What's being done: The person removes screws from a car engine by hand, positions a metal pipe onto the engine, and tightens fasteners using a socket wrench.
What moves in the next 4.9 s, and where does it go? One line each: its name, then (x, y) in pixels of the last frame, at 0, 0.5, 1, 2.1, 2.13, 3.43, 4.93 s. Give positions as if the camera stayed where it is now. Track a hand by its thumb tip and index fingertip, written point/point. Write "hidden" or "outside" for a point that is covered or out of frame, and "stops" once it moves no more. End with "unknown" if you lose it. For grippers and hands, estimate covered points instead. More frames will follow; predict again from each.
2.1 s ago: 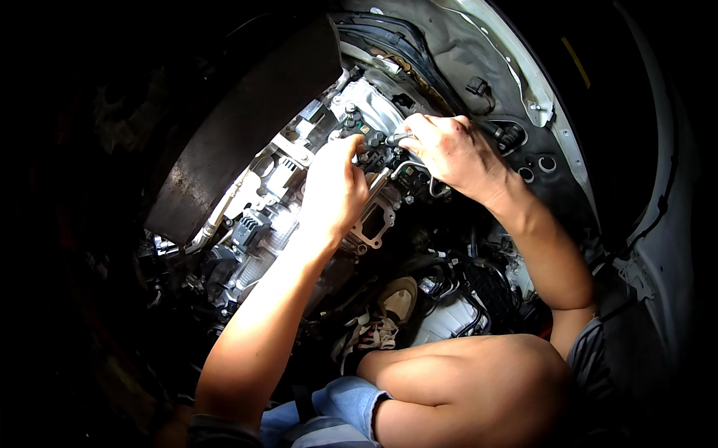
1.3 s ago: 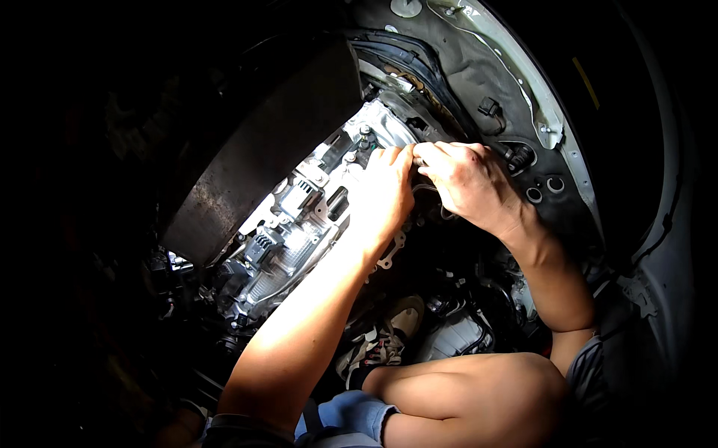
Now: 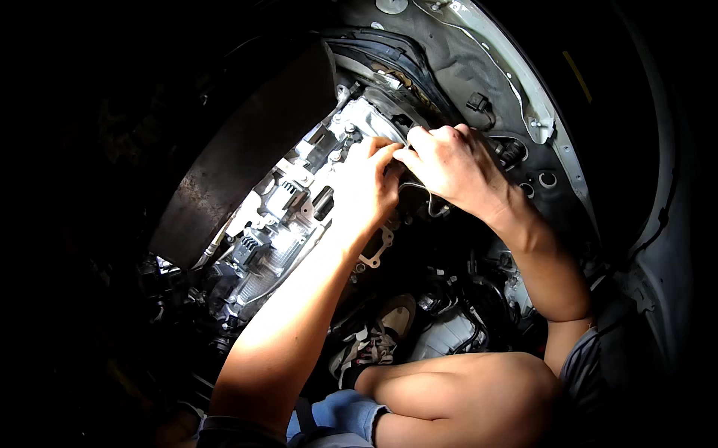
chrome socket extension bar: (405, 147) (402, 154) (381, 110) hidden hidden (360, 107) hidden
left hand: (393, 167)/(397, 149) (391, 166)/(394, 152) (375, 153)/(357, 123) (363, 135)/(350, 113) (362, 133)/(351, 112) (352, 134)/(346, 122) (352, 182)/(325, 150)
right hand: (401, 156)/(416, 147) (387, 162)/(399, 149) (381, 112)/(383, 102) (363, 115)/(360, 106) (363, 116)/(361, 106) (350, 108)/(352, 92) (362, 153)/(352, 143)

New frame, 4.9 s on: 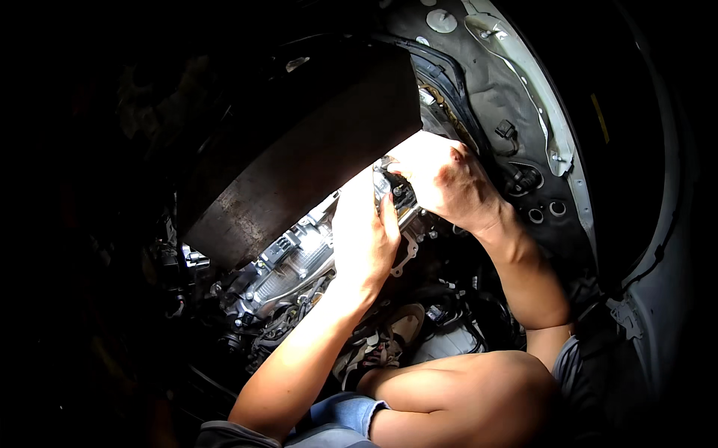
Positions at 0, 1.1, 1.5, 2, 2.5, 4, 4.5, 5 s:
chrome socket extension bar: hidden (421, 163) (409, 151) (410, 147) (452, 184) (454, 179) (434, 151) (406, 156)
left hand: (389, 193)/(367, 158) (390, 169)/(390, 154) (386, 174)/(390, 154) (398, 171)/(396, 143) (461, 219)/(459, 213) (445, 199)/(440, 182) (417, 247)/(419, 222) (437, 274)/(448, 254)
right hand: (405, 167)/(397, 156) (403, 160)/(407, 155) (399, 160)/(406, 151) (401, 151)/(412, 144) (472, 187)/(474, 177) (450, 182)/(453, 177) (425, 153)/(427, 145) (394, 156)/(398, 149)

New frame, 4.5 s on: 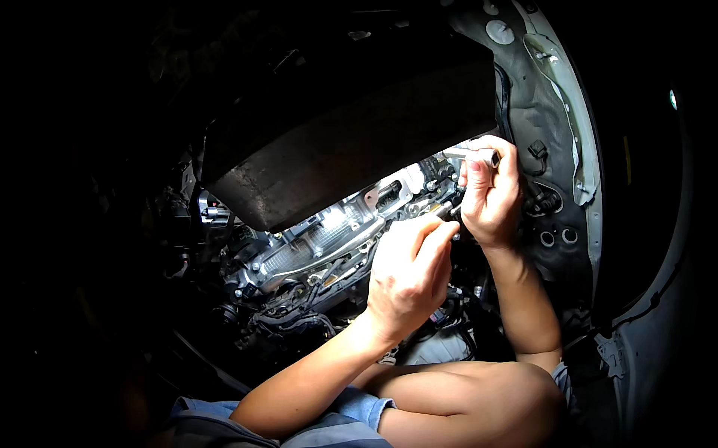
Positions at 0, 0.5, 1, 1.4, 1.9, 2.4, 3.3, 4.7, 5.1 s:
chrome socket extension bar: (471, 155) (442, 153) (443, 157) (443, 151) (432, 153) hidden hidden (480, 243) (468, 250)
left hand: (438, 245)/(447, 221) (452, 276)/(468, 257) (461, 286)/(480, 268) (412, 183)/(411, 149) (403, 169)/(411, 150) (419, 171)/(426, 148) (418, 165)/(426, 143) (436, 278)/(446, 250) (425, 297)/(429, 279)
right hand: (463, 154)/(465, 147) (430, 151)/(435, 145) (430, 155)/(432, 149) (427, 155)/(438, 153) (426, 164)/(436, 151) (435, 165)/(443, 155) (433, 164)/(441, 155) (487, 244)/(490, 236) (466, 250)/(476, 248)

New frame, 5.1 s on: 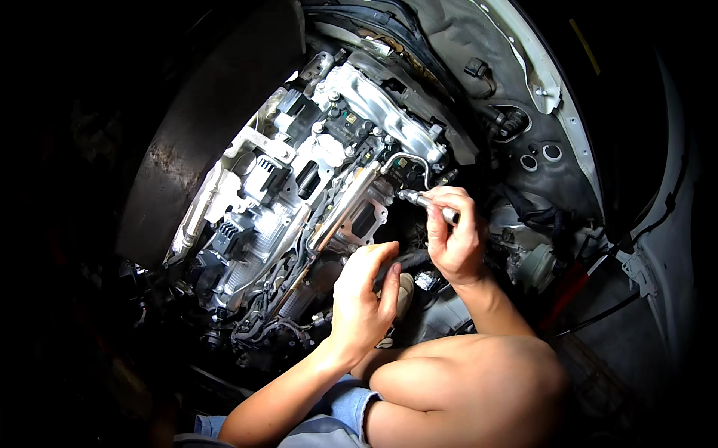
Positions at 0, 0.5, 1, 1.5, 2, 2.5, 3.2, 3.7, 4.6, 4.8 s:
chrome socket extension bar: (429, 203) (441, 197) (462, 172) (446, 179) (445, 174) stops
left hand: (398, 268)/(396, 247) (398, 264)/(399, 246) (401, 257)/(401, 238) (417, 220)/(416, 191) (412, 217)/(415, 199) (416, 215)/(415, 205) (421, 218)/(419, 206) (420, 223)/(417, 203) (248, 290)/(240, 288) (247, 303)/(243, 297)
right hand: (427, 203)/(438, 198) (442, 192)/(448, 188) (457, 170)/(464, 165) (455, 175)/(460, 165) (465, 183)/(465, 179) (456, 179)/(460, 170) (457, 175)/(465, 174) (460, 179)/(462, 172) (446, 173)/(458, 174) (445, 164)/(462, 185)

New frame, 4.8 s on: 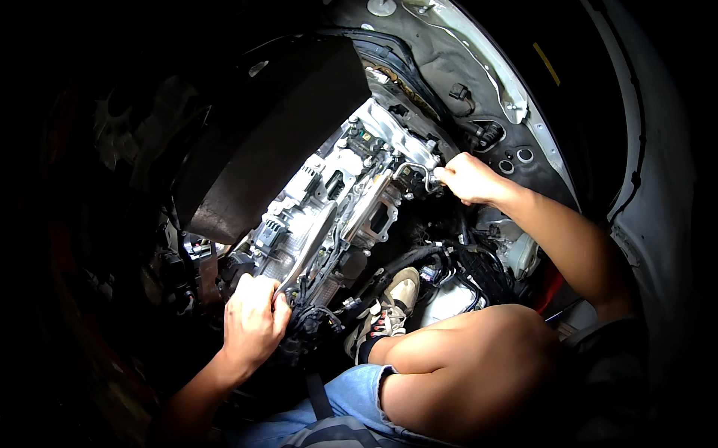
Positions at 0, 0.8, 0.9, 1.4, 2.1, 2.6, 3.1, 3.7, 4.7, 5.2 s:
chrome socket extension bar: (435, 179) (460, 179) (456, 182) (443, 187) (448, 182) (448, 176) hidden hidden hidden hidden
long-handled ratchet wrench: hidden (488, 195) (499, 186) (467, 192) (470, 188) (473, 190) (472, 192) (490, 235) hidden hidden
left hand: (280, 296)/(276, 291) (455, 210)/(450, 179) (443, 199)/(445, 171) (441, 189)/(442, 181) (433, 187)/(440, 180) (433, 185)/(436, 181) (444, 193)/(447, 183) (331, 337)/(341, 318) (269, 338)/(271, 304) (275, 326)/(277, 296)
right hand: (435, 173)/(450, 188) (490, 224)/(482, 219) (495, 188)/(484, 204) (472, 190)/(487, 196) (466, 183)/(471, 200) (465, 171)/(471, 201) (461, 201)/(461, 176) (454, 171)/(458, 179) (428, 181)/(438, 191) (430, 185)/(434, 192)

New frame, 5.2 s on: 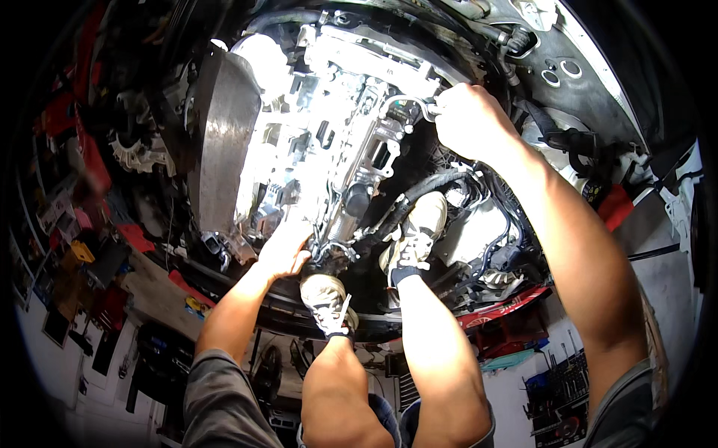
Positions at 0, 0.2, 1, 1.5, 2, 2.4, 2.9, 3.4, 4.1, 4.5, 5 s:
long-handled ratchet wrench: hidden (439, 194) (437, 184) (483, 179) (481, 180) (480, 180) hidden hidden (523, 110) (520, 119) (462, 187)
left hand: (311, 254)/(311, 228) (314, 255)/(310, 230) (431, 121)/(437, 104) (428, 124)/(439, 106) (428, 122)/(431, 110) (429, 118)/(436, 103) (420, 124)/(429, 109) (424, 120)/(431, 109) (425, 122)/(428, 116) (427, 119)/(429, 114) (432, 117)/(435, 110)
right hand: (437, 115)/(442, 121) (429, 118)/(435, 134) (439, 108)/(445, 114) (435, 110)/(440, 97) (440, 114)/(437, 100) (443, 122)/(447, 117) (436, 124)/(440, 127) (444, 127)/(452, 131) (429, 121)/(450, 128) (432, 107)/(450, 124) (452, 100)/(445, 127)

